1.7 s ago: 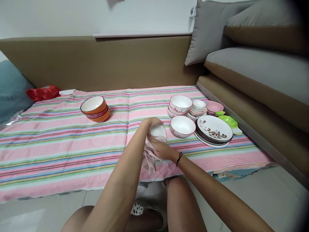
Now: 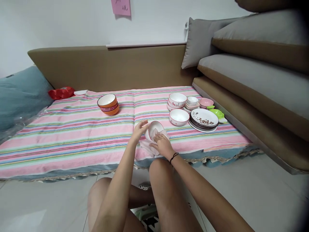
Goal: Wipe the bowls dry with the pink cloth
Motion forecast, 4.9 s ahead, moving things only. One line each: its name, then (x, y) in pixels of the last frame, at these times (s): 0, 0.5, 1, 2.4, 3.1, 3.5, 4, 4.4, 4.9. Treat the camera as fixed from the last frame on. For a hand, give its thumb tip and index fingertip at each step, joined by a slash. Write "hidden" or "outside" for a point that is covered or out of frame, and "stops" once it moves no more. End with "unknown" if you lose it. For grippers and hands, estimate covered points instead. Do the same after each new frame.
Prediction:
left hand: (150, 124)/(149, 121) (153, 141)/(146, 130) (148, 139)/(147, 131) (146, 136)/(146, 133) (146, 136)/(147, 133) stops
right hand: (149, 145)/(153, 138) (151, 141)/(152, 136) (151, 141)/(151, 136) (153, 143)/(147, 139) (156, 142)/(150, 142) stops

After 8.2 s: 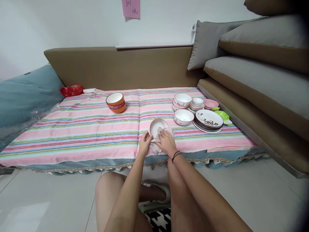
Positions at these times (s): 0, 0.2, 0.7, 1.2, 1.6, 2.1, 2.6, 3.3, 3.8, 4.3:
white bowl with red rim: (158, 128) (158, 128) (159, 129) (159, 129) (159, 128) (159, 127) (156, 121) (152, 122) (149, 122) (149, 122)
pink cloth: (159, 140) (159, 141) (159, 141) (159, 140) (159, 139) (161, 137) (155, 136) (154, 134) stops
left hand: (153, 135)/(152, 131) (152, 135)/(152, 132) (153, 135)/(152, 131) (153, 135)/(152, 132) (152, 135)/(152, 132) (155, 135)/(153, 131) (150, 121)/(151, 121) (145, 118)/(148, 119) (142, 120)/(146, 122) (144, 120)/(147, 117)
right hand: (155, 141)/(157, 135) (158, 141)/(153, 136) (156, 142)/(155, 135) (153, 144)/(156, 140) (155, 142)/(158, 141) (151, 147)/(152, 132) (157, 126)/(152, 126) (148, 130)/(143, 131) (151, 127)/(150, 130) (147, 130)/(142, 124)

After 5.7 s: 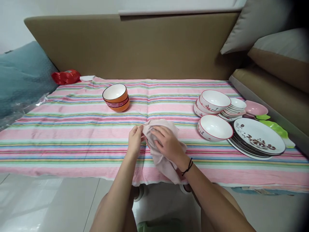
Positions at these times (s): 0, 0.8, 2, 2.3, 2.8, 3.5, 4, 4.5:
pink cloth: (164, 148) (164, 148) (161, 148) (162, 149) (163, 145) (159, 144) stops
left hand: (145, 126)/(142, 131) (147, 127)/(149, 124) (149, 126)/(148, 121) (159, 137)/(150, 120) (155, 150)/(149, 121) (145, 131)/(140, 129) (140, 133)/(142, 129) (147, 124)/(150, 121)
right hand: (157, 139)/(150, 132) (156, 139)/(154, 141) (171, 126)/(170, 121) (173, 134)/(169, 134) (184, 119)/(182, 119) (177, 130)/(177, 129) (177, 131)/(181, 121) (167, 126)/(165, 120)

